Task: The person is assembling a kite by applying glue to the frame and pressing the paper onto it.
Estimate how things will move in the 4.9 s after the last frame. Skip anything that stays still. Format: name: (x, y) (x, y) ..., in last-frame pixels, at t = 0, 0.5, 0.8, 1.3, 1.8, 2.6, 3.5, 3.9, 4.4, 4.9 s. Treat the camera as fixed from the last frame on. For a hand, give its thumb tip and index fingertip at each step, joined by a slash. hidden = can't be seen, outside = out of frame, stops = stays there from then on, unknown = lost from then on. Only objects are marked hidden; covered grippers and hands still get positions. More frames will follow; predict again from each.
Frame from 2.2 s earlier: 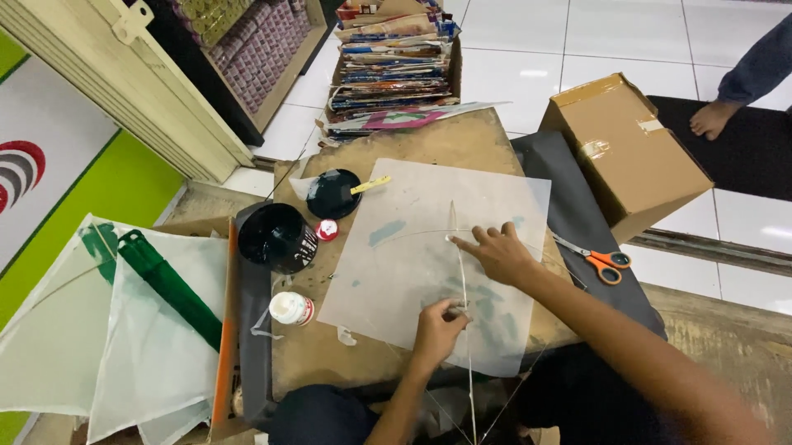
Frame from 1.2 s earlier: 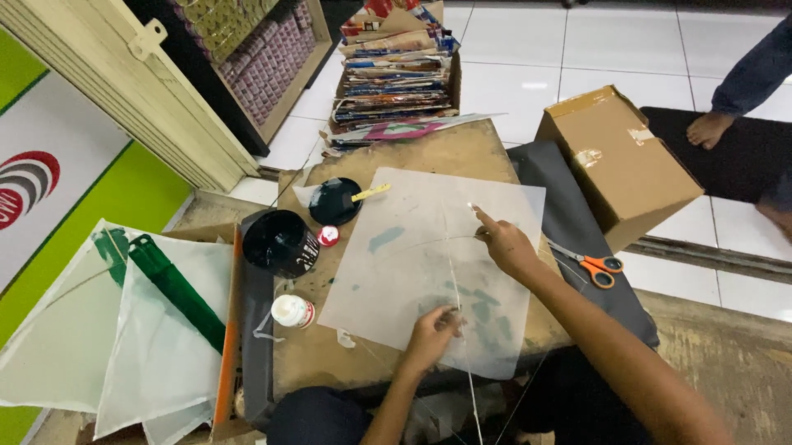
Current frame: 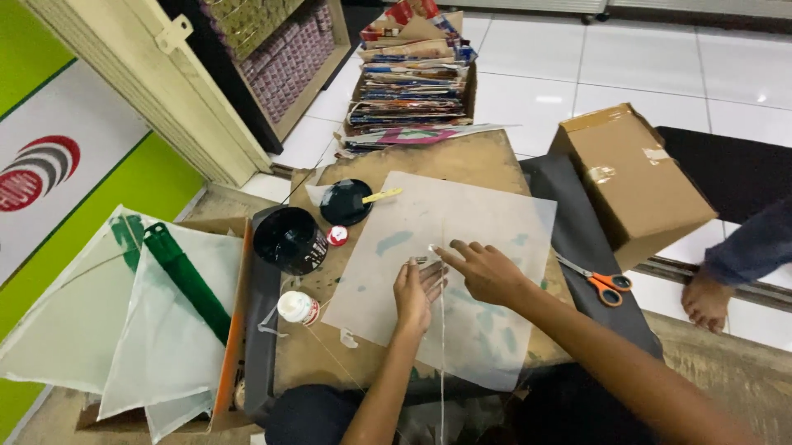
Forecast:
thin bamboo kite frame: (443, 321) (453, 319) (444, 320) (453, 319) (450, 316) (458, 314) (460, 310) (453, 302) (450, 274) (450, 280)
left hand: (411, 260)/(426, 257) (414, 265)/(428, 264) (412, 265)/(427, 263) (416, 265)/(431, 265) (414, 264)/(428, 263) (427, 258)/(439, 256) (427, 254)/(441, 256) (424, 252)/(439, 252) (419, 208)/(430, 208) (422, 202)/(419, 217)
right hand: (469, 275)/(436, 250) (475, 268)/(440, 240) (472, 276)/(437, 252) (478, 271)/(445, 236) (476, 274)/(446, 254) (481, 296)/(452, 256) (461, 281)/(460, 240) (456, 233)/(463, 210) (475, 290)/(469, 265) (450, 290)/(471, 249)

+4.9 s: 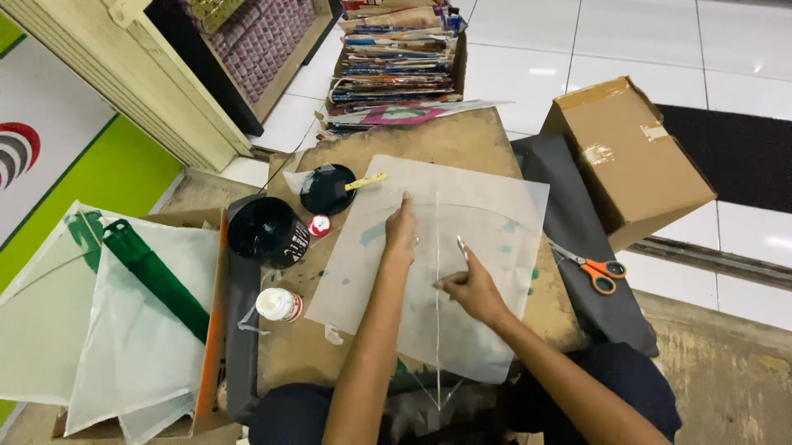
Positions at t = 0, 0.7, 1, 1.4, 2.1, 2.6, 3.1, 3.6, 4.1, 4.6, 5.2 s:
thin bamboo kite frame: (438, 274) (436, 256) (437, 251) (435, 238) (433, 237) (435, 237) (437, 236) (433, 222) (484, 231) (467, 249) (441, 271)
left hand: (407, 192)/(405, 207) (416, 327)/(418, 342) (443, 352)/(440, 358) (448, 345)/(456, 355) (431, 335)/(439, 341) (425, 330)/(434, 332) (429, 332)/(437, 327) (431, 328)/(441, 323) (445, 351)/(451, 359) (343, 331)/(374, 316) (344, 330)/(340, 323)
right hand: (438, 286)/(460, 241) (438, 255)/(452, 218) (442, 247)/(456, 217) (444, 246)/(447, 216) (416, 299)/(432, 298) (445, 318)/(441, 307) (441, 347)/(431, 331) (506, 305)/(519, 296) (478, 252)/(499, 218) (487, 304)/(487, 265) (468, 317)/(470, 288)

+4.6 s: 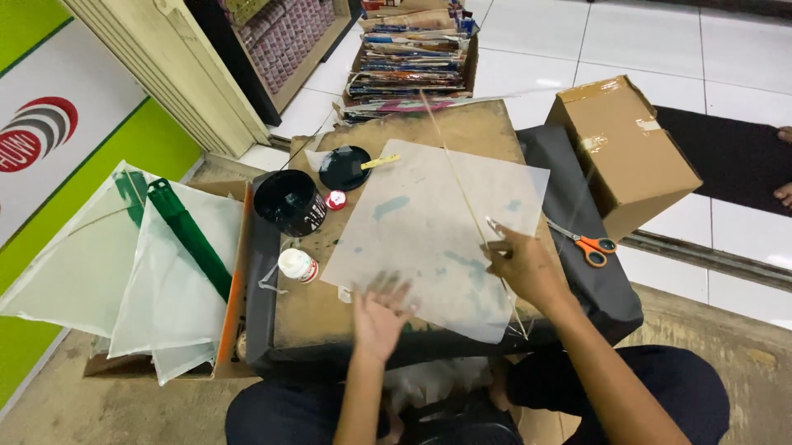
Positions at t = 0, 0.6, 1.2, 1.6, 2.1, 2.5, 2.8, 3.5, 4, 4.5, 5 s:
thin bamboo kite frame: (470, 210) (446, 239) stops
left hand: (356, 283)/(384, 272) (357, 283)/(353, 279) (377, 291)/(366, 283) (383, 289)/(376, 281) (390, 292)/(383, 281) (394, 291)/(387, 281) stops
right hand: (487, 258)/(488, 226) (469, 279)/(472, 256) (458, 277)/(458, 255) (456, 274)/(458, 252) (458, 277)/(458, 249) (459, 276)/(458, 246) (460, 276)/(458, 248) (460, 281)/(457, 253) (463, 280)/(457, 252) (463, 279)/(456, 252) (469, 277)/(459, 249)

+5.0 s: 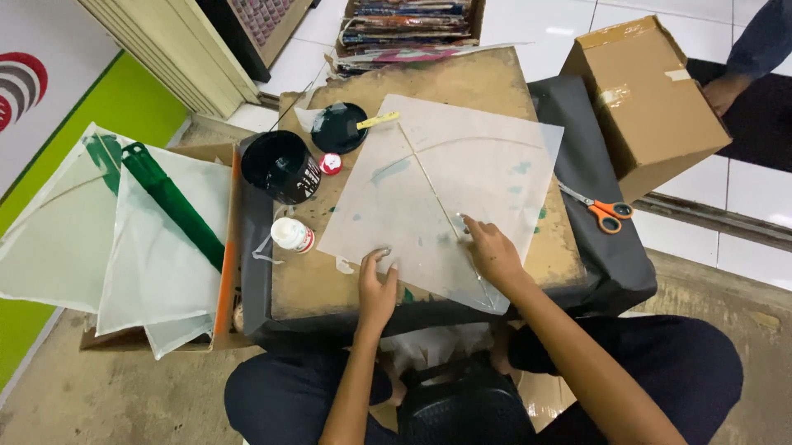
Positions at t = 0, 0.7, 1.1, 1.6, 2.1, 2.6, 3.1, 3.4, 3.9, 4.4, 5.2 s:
thin bamboo kite frame: (444, 211) (444, 212) (443, 211) (444, 209) (444, 209) (442, 209) (439, 200) (438, 196) stops
left hand: (393, 265)/(389, 252) (430, 247)/(446, 216) (434, 248)/(451, 214) (432, 228)/(448, 191) (415, 195)/(420, 161) (399, 166)/(405, 145) (396, 152)/(401, 132) (397, 148)/(400, 129) (394, 140)/(399, 124) (396, 150)/(403, 133) (397, 144)/(407, 136)
right hand: (473, 247)/(464, 218) (456, 264)/(461, 236) (452, 267)/(461, 236) (454, 268)/(459, 240) (452, 270)/(456, 231) (425, 189)/(432, 157) (404, 165)/(412, 143) (407, 166)/(414, 145) (407, 160)/(415, 139) (406, 162)/(414, 141) (415, 202)/(416, 171)

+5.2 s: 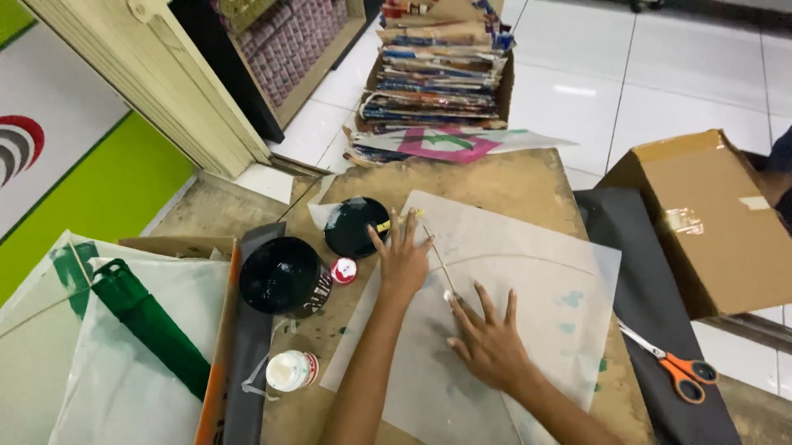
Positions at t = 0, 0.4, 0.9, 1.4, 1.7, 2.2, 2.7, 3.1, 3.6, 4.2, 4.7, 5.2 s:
thin bamboo kite frame: (470, 325) (470, 329) (475, 335) (474, 336) (471, 334) (471, 333) (475, 342) (472, 335) (477, 345) stops
left hand: (423, 254)/(434, 242) (429, 270)/(440, 255) (453, 336)/(466, 322) (454, 330)/(467, 318) (452, 331)/(465, 316) (478, 365)/(488, 352) (483, 401)/(492, 385) (486, 398)/(492, 382) (497, 426)/(509, 410) outside/(522, 430) outside/(521, 429) (503, 441)/(517, 420)
right hand: (446, 340)/(448, 298) (461, 333)/(463, 297) (478, 380)/(479, 331) (469, 383)/(471, 339) (479, 410)/(480, 364) (494, 427)/(502, 377) outside/(510, 409) outside outside outside outside outside

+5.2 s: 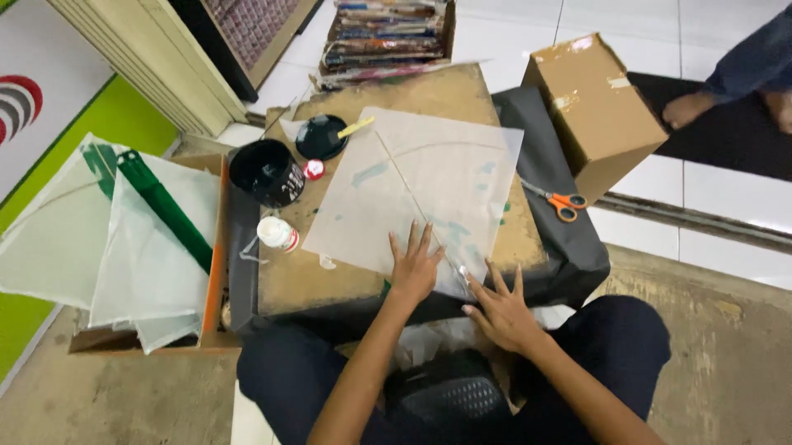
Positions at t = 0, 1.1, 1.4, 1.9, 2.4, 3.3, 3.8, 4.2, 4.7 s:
orange-handled scissors: (554, 199) (554, 199) (554, 199) (554, 199) (554, 199) (545, 202) (560, 204) (484, 231) (446, 249)
left hand: (433, 262)/(444, 250) (429, 248)/(439, 234) (457, 248)/(466, 235) (483, 243)/(491, 228) (497, 226)/(503, 214) (502, 208)/(503, 198) (475, 222)/(480, 210) (439, 233)/(441, 220) (398, 253)/(396, 239)
right hand: (461, 308)/(462, 274) (474, 268)/(480, 238) (489, 266)/(495, 237) (506, 264)/(516, 235) (550, 243)/(556, 211) (551, 205)/(556, 180) (569, 218)/(575, 186) (484, 242)/(491, 222) (450, 265)/(434, 252)

